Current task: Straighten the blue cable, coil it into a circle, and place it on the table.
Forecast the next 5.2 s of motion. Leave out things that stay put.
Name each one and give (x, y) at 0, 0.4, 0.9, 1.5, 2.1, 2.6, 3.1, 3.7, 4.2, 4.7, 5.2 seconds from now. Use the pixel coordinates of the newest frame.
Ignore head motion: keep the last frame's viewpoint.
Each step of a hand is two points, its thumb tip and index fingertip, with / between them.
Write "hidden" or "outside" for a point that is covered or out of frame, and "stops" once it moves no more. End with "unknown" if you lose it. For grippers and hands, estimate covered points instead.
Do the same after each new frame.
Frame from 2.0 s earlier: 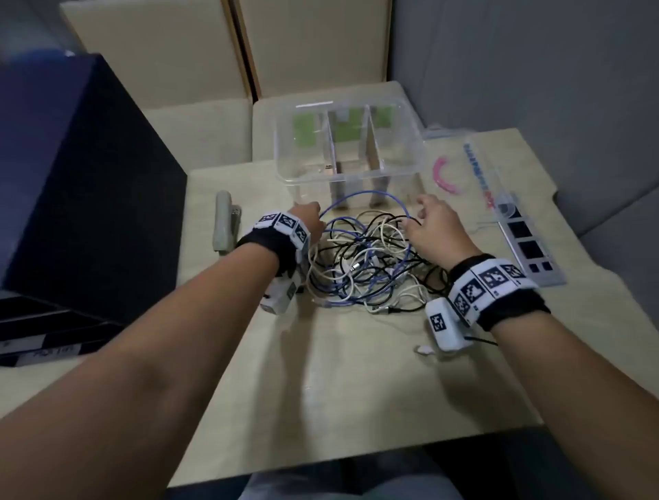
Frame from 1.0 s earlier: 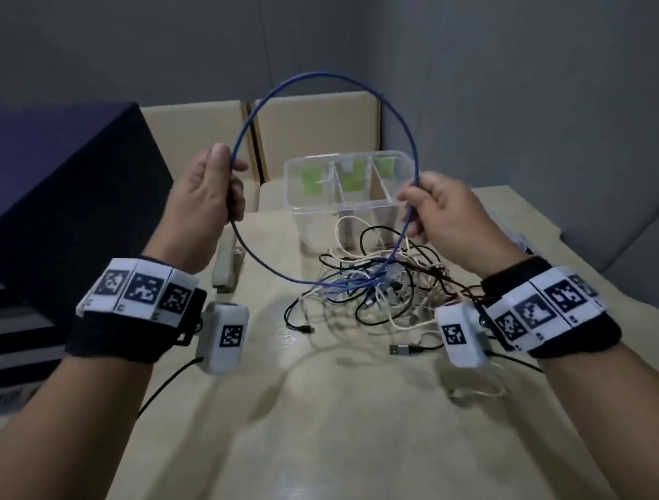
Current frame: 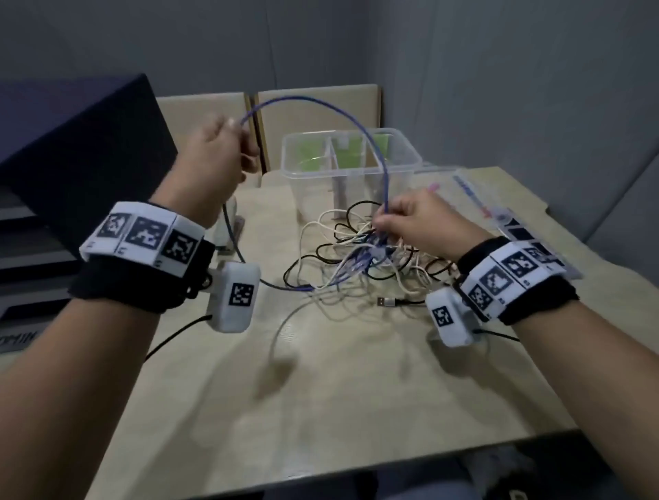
blue ethernet cable: (314, 101) (388, 199) (366, 207) (384, 206) (387, 181) (376, 282) (386, 278) (387, 270) (389, 273) (411, 254) (421, 255)
tangle of black and white cables: (362, 260) (362, 260) (387, 265) (402, 265) stops
left hand: (233, 119)/(252, 132) (378, 153)/(389, 112) (341, 98)/(355, 116) (335, 130)/(348, 146) (340, 165)/(355, 185) (329, 161)/(339, 174) (365, 186)/(366, 178) (367, 186)/(367, 161) (385, 197)/(399, 189) (363, 281)/(365, 282) (374, 268)/(368, 268)
right hand: (374, 222)/(373, 230) (399, 143)/(384, 158) (403, 242)/(396, 235) (425, 214)/(416, 171) (449, 172)/(450, 174) (469, 173)/(458, 171) (455, 177)/(460, 162) (433, 196)/(431, 201) (430, 184)/(412, 198) (483, 141)/(474, 156) (512, 130)/(505, 155)

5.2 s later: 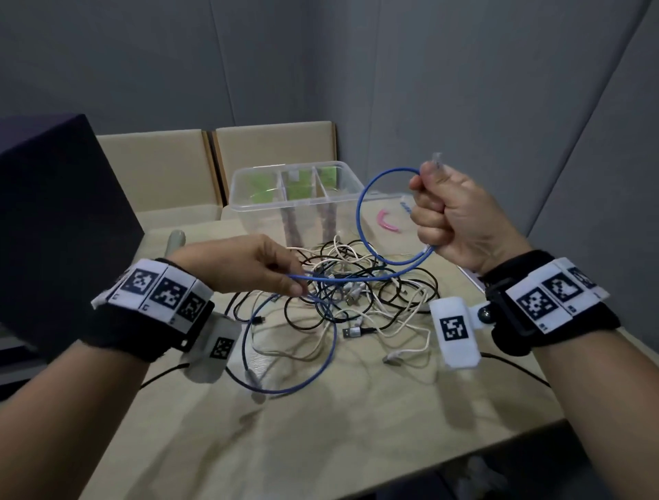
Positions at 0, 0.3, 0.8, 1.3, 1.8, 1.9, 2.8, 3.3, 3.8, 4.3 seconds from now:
blue ethernet cable: (355, 279) (357, 263) (352, 284) (371, 287) (381, 301) (384, 300) (384, 274) (371, 271) (380, 272) (391, 279)
left hand: (310, 295)/(308, 295) (296, 243)/(296, 244) (315, 249)/(324, 246) (314, 282)/(319, 273) (332, 318)/(327, 305) (341, 317)/(345, 292) (325, 228)/(312, 226) (211, 245)/(229, 243) (360, 305)/(361, 285) (330, 277)/(331, 278)
right hand: (423, 162)/(420, 184) (420, 177)/(419, 197) (379, 214)/(377, 228) (389, 199)/(387, 215) (396, 207)/(394, 224) (399, 205)/(395, 223) (420, 217)/(422, 233) (421, 211)/(421, 227) (418, 203)/(420, 219) (426, 227)/(432, 239)

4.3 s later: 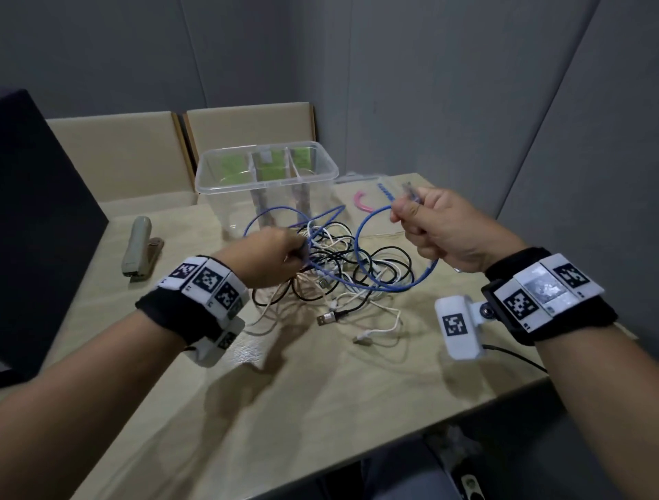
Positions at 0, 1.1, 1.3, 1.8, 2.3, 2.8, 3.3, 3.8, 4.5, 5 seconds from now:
blue ethernet cable: (360, 258) (325, 243) (323, 227) (347, 267) (360, 262) (344, 221) (359, 231) (380, 224) (402, 199) (438, 206)
tangle of black and white cables: (327, 273) (327, 273) (327, 273) (327, 273) (327, 273) (327, 273) (327, 273) (309, 260) (319, 272) (319, 272)
left hand: (301, 258)/(302, 259) (231, 262)/(230, 271) (239, 222)/(246, 224) (249, 190)/(262, 194) (325, 279)/(315, 285) (323, 198)/(307, 191) (308, 254)/(300, 249) (260, 179)/(270, 189) (306, 204)/(297, 174) (283, 154)/(294, 163)
right hand: (392, 202)/(399, 215) (347, 199)/(369, 214) (347, 198)/(367, 213) (374, 206)/(381, 202) (382, 180)/(395, 194) (352, 207)/(369, 224) (384, 161)/(389, 182) (410, 171)/(409, 197) (454, 139)/(443, 146) (493, 150)/(479, 147)

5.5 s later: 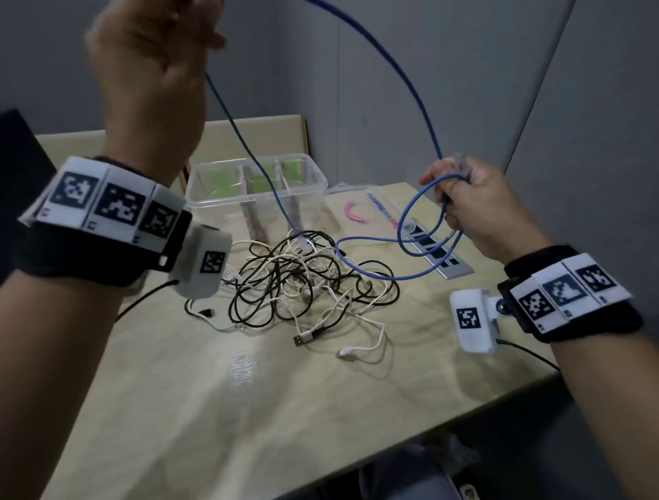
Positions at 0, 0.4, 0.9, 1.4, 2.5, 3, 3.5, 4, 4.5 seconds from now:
blue ethernet cable: (399, 227) (387, 219) (400, 205) (386, 223) (396, 228) (398, 230) (405, 219) (408, 228) (391, 284)
tangle of black and white cables: (304, 283) (304, 283) (304, 283) (304, 283) (317, 281) (316, 279) (314, 281) (306, 276) (306, 276)
left hand: outside (292, 132)/(297, 133) (258, 169)/(257, 170) (259, 123)/(271, 130) (317, 294)/(317, 285) (331, 295)/(329, 293) (329, 301)/(320, 306) (354, 225)/(345, 178) (340, 195)/(352, 212)
right hand: (442, 176)/(422, 180) (428, 170)/(418, 184) (450, 161)/(442, 173) (420, 179)/(410, 194) (436, 177)/(425, 186) (438, 180)/(426, 188) (449, 173)/(439, 181) (439, 176)/(428, 184) (404, 208)/(395, 220)

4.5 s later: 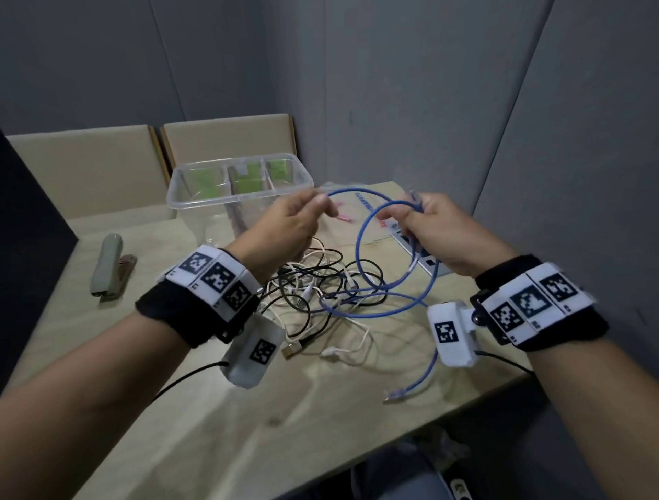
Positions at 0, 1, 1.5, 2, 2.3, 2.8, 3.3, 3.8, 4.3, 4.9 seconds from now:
blue ethernet cable: (376, 283) (384, 280) (402, 301) (388, 335) (388, 341) (397, 281) (390, 281) (374, 261) (374, 271) (364, 267)
left hand: (323, 195)/(335, 212) (364, 289)/(367, 264) (375, 326)/(379, 325) (353, 310)/(327, 289) (350, 290)/(341, 281) (344, 202)/(352, 190) (371, 216)/(381, 233) (297, 170)/(318, 182) (320, 202)/(307, 190) (270, 151)/(282, 166)
right hand: (388, 208)/(379, 219) (419, 150)/(429, 175) (424, 180)/(435, 198) (410, 269)/(417, 284) (405, 273)/(413, 293) (434, 212)/(433, 226) (417, 196)/(422, 211) (414, 186)/(419, 204) (413, 185)/(424, 203) (410, 191)/(417, 212)

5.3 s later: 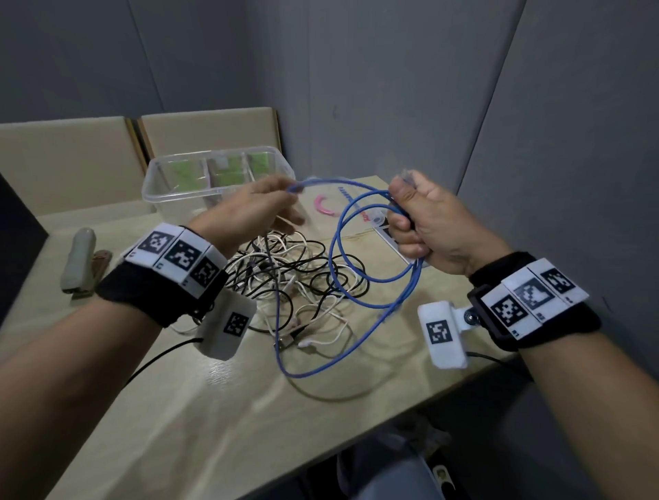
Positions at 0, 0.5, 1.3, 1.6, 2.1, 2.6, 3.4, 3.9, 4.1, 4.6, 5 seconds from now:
blue ethernet cable: (350, 268) (354, 274) (361, 224) (361, 219) (367, 216) (367, 262) (363, 252) (368, 262) (369, 252) (372, 266) (370, 270)
left hand: (297, 194)/(307, 191) (324, 178)/(335, 205) (371, 297)/(373, 253) (367, 259)/(368, 250) (363, 231)/(351, 203) (347, 173)/(345, 200) (354, 193)/(358, 182) (355, 172)/(369, 193) (341, 167)/(351, 184) (328, 186)/(336, 193) (327, 182)/(330, 193)
right hand: (391, 180)/(401, 196) (383, 183)/(392, 196) (398, 176)/(397, 187) (398, 174)/(398, 181) (398, 176)/(392, 180) (385, 194)/(381, 199) (382, 201)/(367, 206) (380, 198)/(363, 188) (384, 198)/(366, 197) (389, 185)/(375, 181) (399, 191)/(393, 200)

